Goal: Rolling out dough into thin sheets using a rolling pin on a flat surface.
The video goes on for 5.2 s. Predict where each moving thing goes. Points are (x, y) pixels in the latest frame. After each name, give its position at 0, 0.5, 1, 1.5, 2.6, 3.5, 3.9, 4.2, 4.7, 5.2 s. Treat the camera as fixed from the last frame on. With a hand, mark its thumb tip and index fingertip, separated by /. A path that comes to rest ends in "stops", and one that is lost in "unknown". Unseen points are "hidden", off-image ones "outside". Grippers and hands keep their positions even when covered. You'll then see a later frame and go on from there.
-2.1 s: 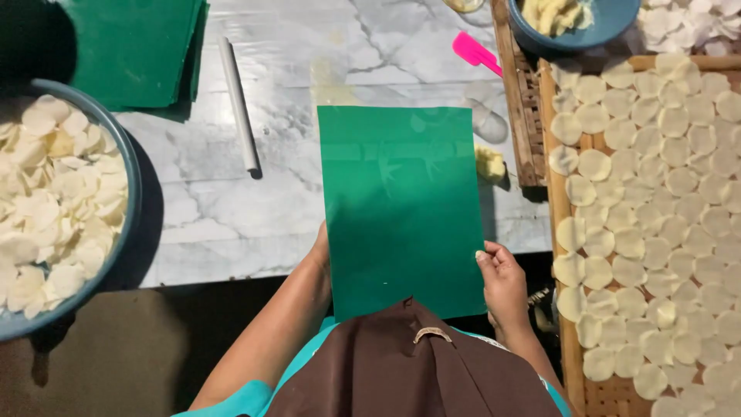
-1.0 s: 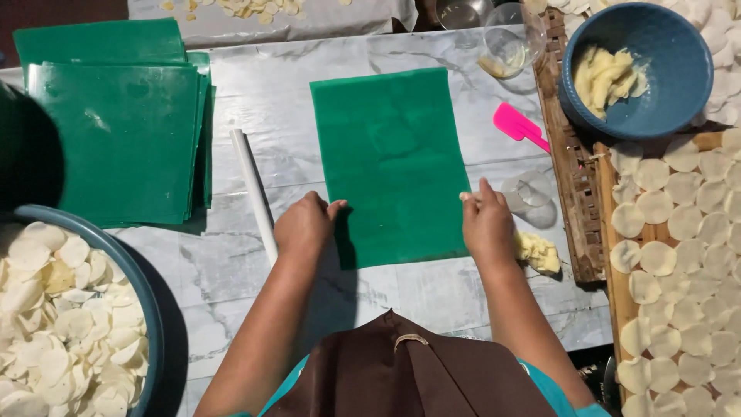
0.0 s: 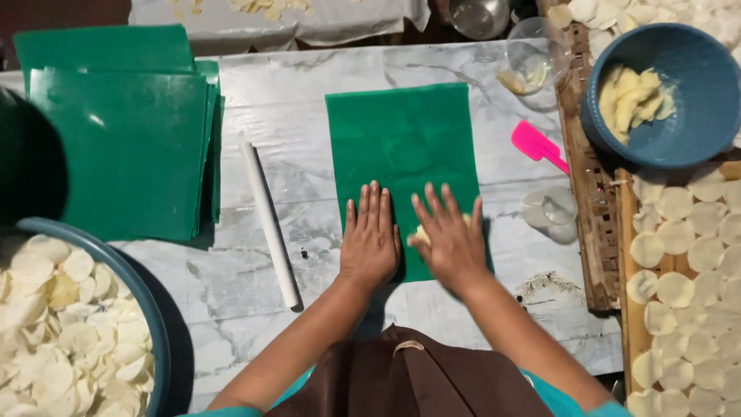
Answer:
piece of yellow dough: (431, 233) (413, 228) (416, 178) (445, 207) (423, 204) stops
thin white rolling pin: (270, 225) (270, 225) (270, 225) (310, 237) (435, 221) (413, 196) (420, 206) (417, 197) (415, 193) (418, 186)
left hand: (397, 229)/(388, 192) (396, 226)/(387, 189) (408, 236)/(397, 199) (322, 270)/(299, 259) (394, 218)/(398, 211) (380, 181)/(368, 154) (382, 181)/(368, 150) (376, 161)/(359, 124) (379, 158)/(362, 124) (379, 169)/(368, 134)
right hand: (408, 232)/(416, 193) (396, 238)/(410, 191) (403, 190)/(434, 167) (431, 229)/(460, 193) (451, 221)/(469, 200) (441, 185)/(456, 158) (454, 188)/(461, 182) (447, 163)/(470, 129) (442, 177)/(457, 176) (447, 175)/(463, 140)

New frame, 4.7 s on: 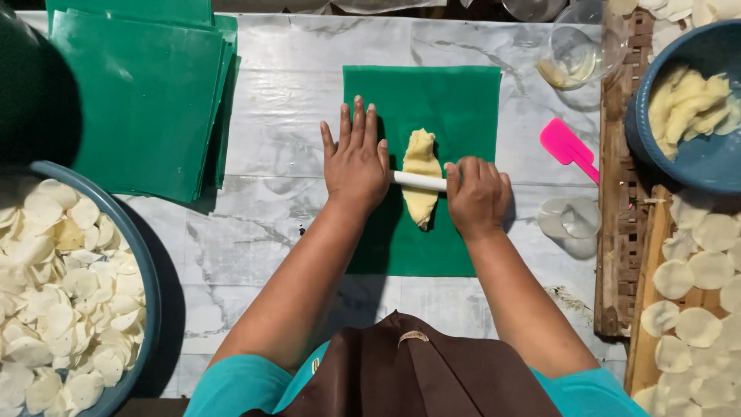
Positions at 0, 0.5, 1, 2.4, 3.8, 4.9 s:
thin white rolling pin: (419, 181) (423, 173) (423, 172) (416, 197) (422, 235) (421, 216)
left hand: (387, 143)/(372, 108) (386, 154)/(378, 118) (387, 138)/(382, 98) (380, 167)/(374, 131) (382, 199)/(371, 165) (386, 178)/(370, 141)
right hand: (447, 167)/(463, 167) (453, 165)/(471, 131) (460, 152)/(476, 122) (440, 189)/(463, 156) (445, 234)/(465, 198) (443, 204)/(455, 178)

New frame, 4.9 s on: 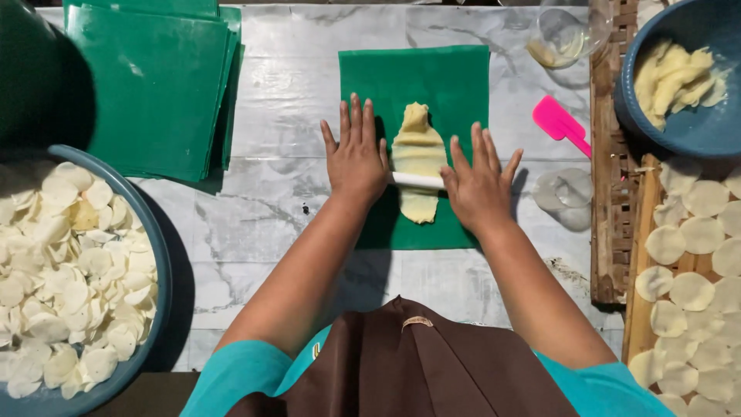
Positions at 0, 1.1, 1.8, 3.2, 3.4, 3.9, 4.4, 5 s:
thin white rolling pin: (419, 181) (435, 200) (418, 202) (431, 203) (425, 173) (420, 167) (422, 234) (426, 223)
left hand: (383, 143)/(368, 105) (404, 187)/(394, 155) (384, 194)/(371, 160) (397, 196)/(386, 163) (394, 139)/(378, 108) (383, 113)/(362, 80) (381, 233)/(386, 219) (395, 214)/(390, 182)
right hand: (441, 168)/(453, 141) (463, 207)/(465, 180) (437, 212)/(456, 173) (452, 208)/(475, 173) (448, 149)/(469, 115) (444, 126)/(466, 88) (467, 244)/(455, 225) (452, 226)/(471, 189)

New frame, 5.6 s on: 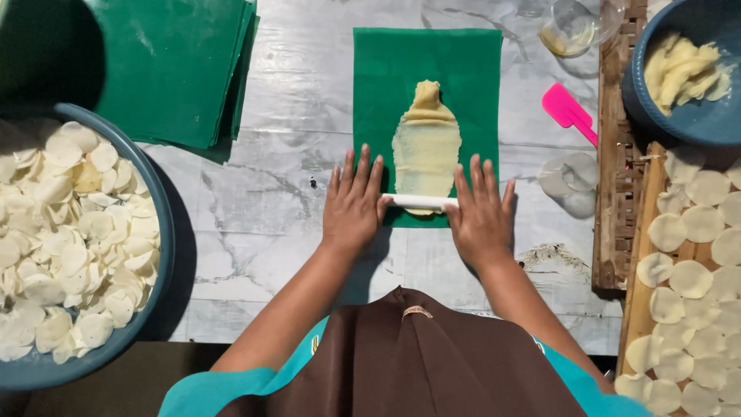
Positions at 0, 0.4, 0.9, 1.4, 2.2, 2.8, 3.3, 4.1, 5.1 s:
thin white rolling pin: (419, 202) (415, 196) (420, 131) (418, 152) (419, 130) (416, 115) (423, 142) (421, 142) (419, 159)
left hand: (390, 196)/(378, 158) (374, 202)/(378, 179) (388, 79)/(371, 44) (395, 169)/(391, 150) (396, 108)/(391, 85) (395, 82)/(385, 47) (387, 143)/(395, 128) (390, 139)/(381, 106) (390, 132)/(383, 91)
right hand: (447, 202)/(458, 168) (453, 216)/(460, 186) (442, 86)/(468, 47) (430, 105)/(422, 79) (457, 112)/(472, 86) (449, 92)/(470, 56) (473, 152)/(466, 116) (448, 139)/(467, 107) (446, 147)/(469, 115)

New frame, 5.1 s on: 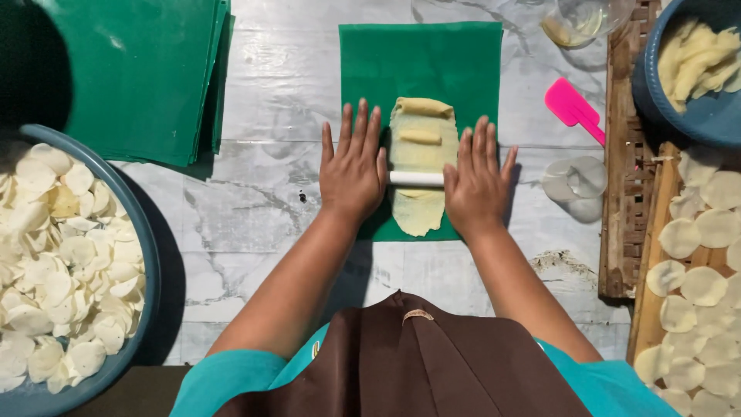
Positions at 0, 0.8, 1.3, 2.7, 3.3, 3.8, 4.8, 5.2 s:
thin white rolling pin: (417, 178) (416, 208) (417, 238) (425, 147) (426, 131) (414, 134) (422, 90) (420, 116)
left hand: (385, 152)/(377, 110) (384, 193)/(374, 155) (367, 234)/(381, 223) (385, 143)/(382, 134) (398, 118)/(388, 82) (384, 136)/(373, 99) (380, 28)/outside (382, 84)/(365, 42)
right hand: (445, 165)/(468, 130) (448, 198)/(455, 165) (465, 247)/(455, 228) (465, 162)/(462, 138) (445, 134)/(469, 94) (437, 152)/(467, 107) (445, 41)/(481, 0) (443, 98)/(495, 54)

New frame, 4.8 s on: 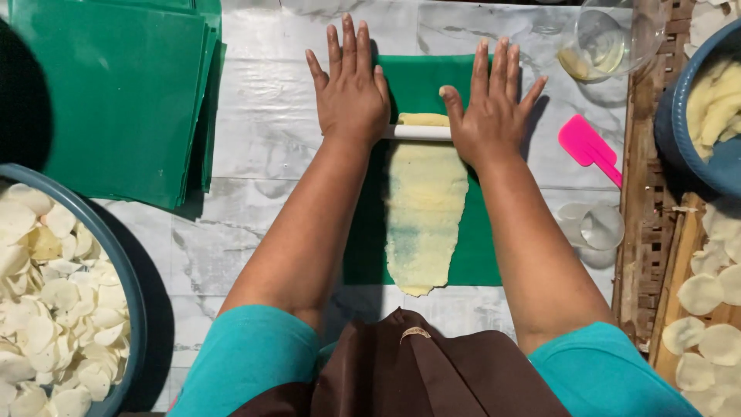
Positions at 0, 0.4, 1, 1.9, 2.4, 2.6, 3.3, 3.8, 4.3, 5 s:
piece of yellow dough: (425, 202) (425, 202) (425, 202) (425, 202) (425, 202) (426, 216) stops
thin white rolling pin: (419, 133) (417, 160) (413, 183) (419, 202) (425, 166) (418, 174) (418, 154) (420, 164) (418, 153) (424, 154)
left hand: (376, 69)/(359, 23) (378, 127)/(360, 84) (368, 145)/(353, 105) (384, 186)/(374, 144) (410, 156)/(396, 140) (407, 185)/(404, 166) (405, 148)/(392, 109) (400, 155)/(388, 113) (398, 131)/(374, 88) (393, 146)/(379, 106)
right hand: (444, 87)/(483, 44) (441, 144)/(496, 101) (450, 142)/(481, 104) (444, 195)/(477, 153) (453, 122)/(453, 80) (447, 139)/(444, 100) (448, 150)/(462, 115) (450, 162)/(473, 123) (445, 138)/(470, 96) (450, 157)/(478, 113)

